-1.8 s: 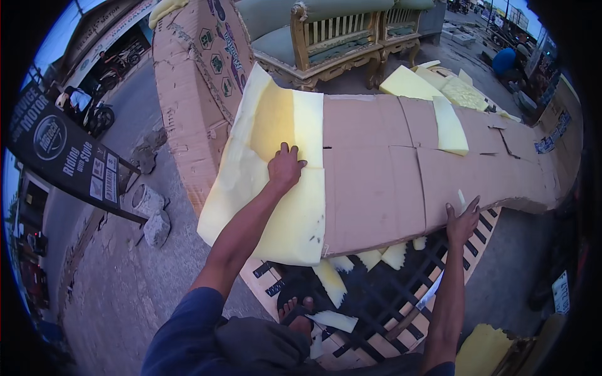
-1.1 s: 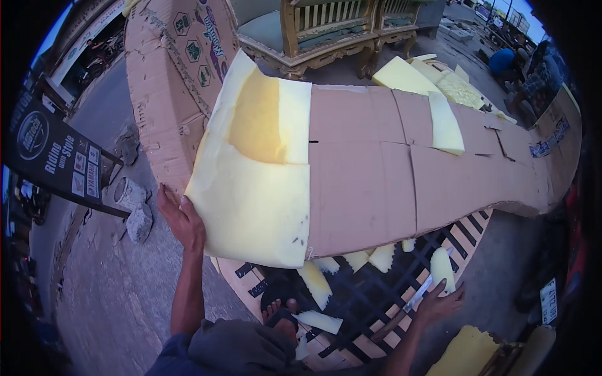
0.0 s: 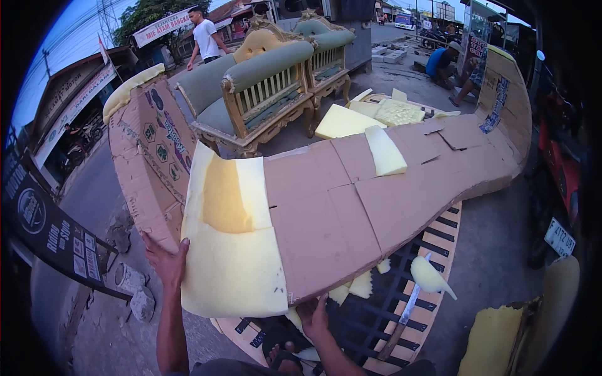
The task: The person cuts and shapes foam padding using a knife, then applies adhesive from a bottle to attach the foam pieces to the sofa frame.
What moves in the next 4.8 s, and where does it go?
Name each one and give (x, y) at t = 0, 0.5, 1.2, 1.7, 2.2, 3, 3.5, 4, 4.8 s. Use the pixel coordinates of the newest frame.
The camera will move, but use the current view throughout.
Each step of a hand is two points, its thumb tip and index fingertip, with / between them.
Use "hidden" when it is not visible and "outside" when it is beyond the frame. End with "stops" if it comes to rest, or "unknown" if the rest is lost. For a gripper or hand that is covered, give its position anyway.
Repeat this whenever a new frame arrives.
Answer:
cardboard-covered sofa backrest frame: (353, 193) (359, 200) (415, 209) (414, 176) (376, 156) (361, 160) (418, 205) (427, 153) (433, 141)
long yellow foam strip: (385, 151) (385, 151) (385, 151) (385, 151) (385, 151) (385, 151) (385, 151) (385, 151) (360, 170)
left hand: (183, 241)/(140, 229) (182, 246)/(140, 233) (169, 249)/(119, 224) (165, 222)/(138, 212) (181, 200)/(161, 202) (149, 217)/(165, 215) (145, 304)/(156, 293) (134, 287)/(140, 284) (329, 212)/(330, 200)
right hand: (325, 293)/(309, 291) (336, 290)/(316, 288) (409, 308)/(400, 311) (372, 235)/(400, 258) (322, 157)/(363, 194) (273, 163)/(337, 181) (433, 249)/(450, 239) (460, 111)/(464, 100) (446, 119)/(442, 110)

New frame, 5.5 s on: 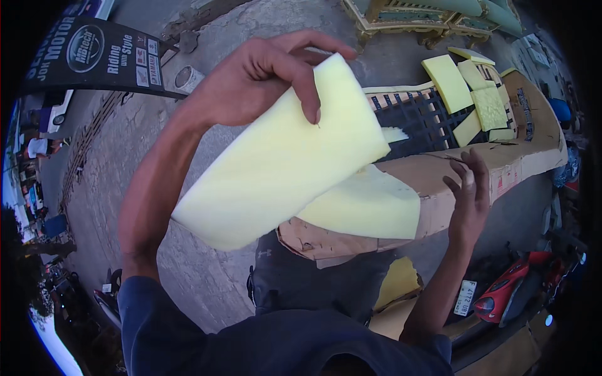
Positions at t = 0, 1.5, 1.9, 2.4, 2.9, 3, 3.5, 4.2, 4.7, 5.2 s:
long yellow foam strip: (287, 155) (287, 226) (290, 225) (313, 234) (324, 232) (326, 245) (274, 248) (440, 210) (428, 100) (428, 100)
left hand: (312, 100)/(326, 116) (307, 231)/(316, 206) (306, 230)/(314, 205) (329, 249)/(344, 227) (337, 250)/(353, 229) (334, 258)/(347, 233) (285, 262)/(291, 240) (302, 205)/(309, 176) (303, 188)/(319, 174) (318, 170)/(329, 162)
right hand: (466, 175)/(472, 151) (328, 238)/(358, 232) (325, 238)/(353, 230) (366, 254)/(381, 244) (385, 252)/(401, 239) (387, 265)/(401, 247) (280, 291)/(296, 252) (470, 176)/(470, 172) (370, 188)/(390, 188) (387, 269)/(394, 262)

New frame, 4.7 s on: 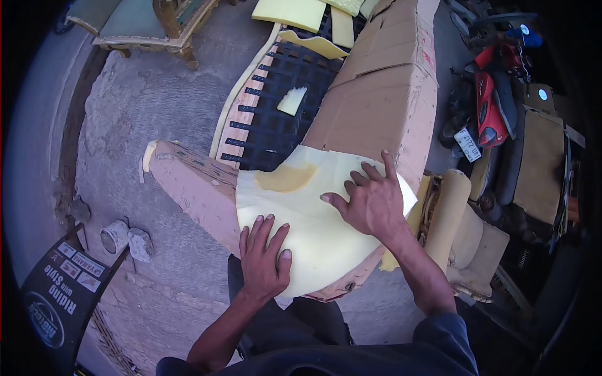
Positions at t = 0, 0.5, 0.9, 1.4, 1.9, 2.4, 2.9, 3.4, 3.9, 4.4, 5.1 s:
long knife with wooden handle: hidden hidden (340, 157) (357, 210) (410, 197) (405, 195) (394, 190) (396, 207) (392, 223) (372, 223) (402, 173)
left hand: (291, 252)/(287, 226) (286, 232)/(283, 211) (363, 214)/(355, 177) (365, 209)/(356, 175) (362, 186)/(344, 165) (359, 193)/(347, 176) (358, 195)/(347, 181) (319, 226)/(308, 214) (323, 228)/(317, 216) (307, 237)/(304, 220) (291, 211)/(278, 198)
right hand: (336, 192)/(349, 169) (410, 224)/(408, 211) (327, 193)/(337, 190) (346, 233)/(347, 231) (426, 250)/(418, 221) (433, 240)/(416, 214) (430, 244)/(415, 217) (424, 257)/(413, 224) (422, 277)/(413, 241) (403, 273)/(396, 235) (420, 248)/(415, 208)

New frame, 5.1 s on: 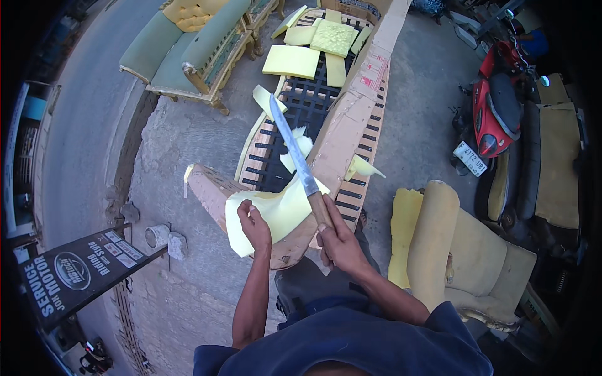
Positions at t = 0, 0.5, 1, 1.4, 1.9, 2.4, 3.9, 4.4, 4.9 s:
long knife with wooden handle: (304, 171) (406, 174) (304, 122) (339, 114) (256, 221) (260, 252) (242, 232) (238, 208) (291, 249)
left hand: (253, 204)/(249, 197) (302, 173)/(297, 182) (276, 220)/(271, 205) (252, 217)/(254, 203) (227, 193)/(231, 183) (226, 191)/(230, 180) (231, 196)/(233, 183) (218, 191)/(224, 182) (235, 210)/(240, 198)
right hand: (325, 226)/(329, 198) (398, 217)/(409, 198) (307, 167)/(314, 151) (327, 165)/(336, 154) (254, 275)/(275, 258) (245, 297)/(260, 286) (226, 270)/(240, 258) (224, 241)/(239, 229) (251, 287)/(270, 278)

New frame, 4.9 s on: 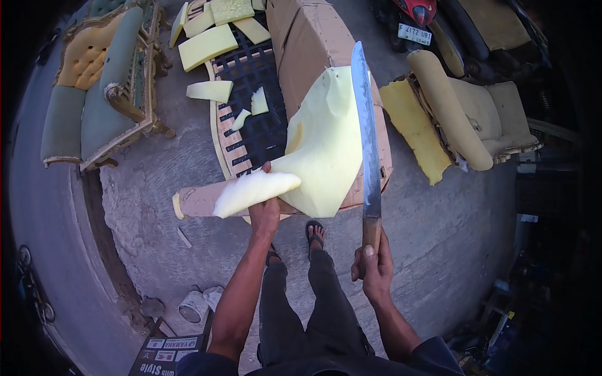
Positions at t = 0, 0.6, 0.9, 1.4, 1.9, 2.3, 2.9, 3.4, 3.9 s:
long knife with wooden handle: (371, 164) (375, 138) (371, 117) (371, 133) (361, 123) (366, 145) (362, 167) (353, 166) (345, 176)
oval foam shaving: (254, 191) (198, 253) stops
left hand: (269, 182)/(265, 165) (285, 179)/(275, 160) stops
right hand: (364, 245)/(370, 220) (397, 186)/(388, 168) (394, 157)/(385, 141) (398, 173)/(386, 156) (397, 172)/(385, 154) (404, 187)/(392, 169) (405, 210)/(395, 190) (399, 223)/(389, 201) (389, 224)/(379, 203)

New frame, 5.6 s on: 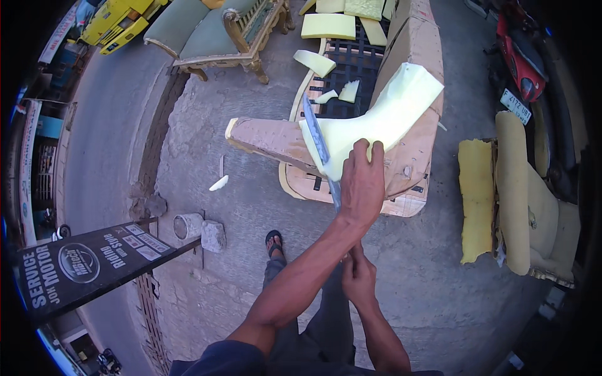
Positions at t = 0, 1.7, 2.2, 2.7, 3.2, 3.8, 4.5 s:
long knife with wooden handle: (331, 179) (420, 108) (440, 185) (352, 201) (319, 188) (310, 173) (338, 152)
oval foam shaving: (219, 183) (221, 192) (230, 146) (326, 56) hidden hidden hidden
long thin foam shaving: hidden (238, 196) (236, 163) (337, 56) (320, 80) stops
left hand: (376, 164)/(375, 143) (236, 209)/(236, 208) (230, 151)/(226, 147) (334, 67)/(331, 49) (353, 120)/(376, 127) unknown
right hand: (347, 256)/(354, 230) (398, 154)/(407, 157) (400, 213)/(403, 192) (296, 198)/(315, 200) (268, 172)/(285, 183) (259, 160)/(277, 172) (273, 141)/(292, 158)

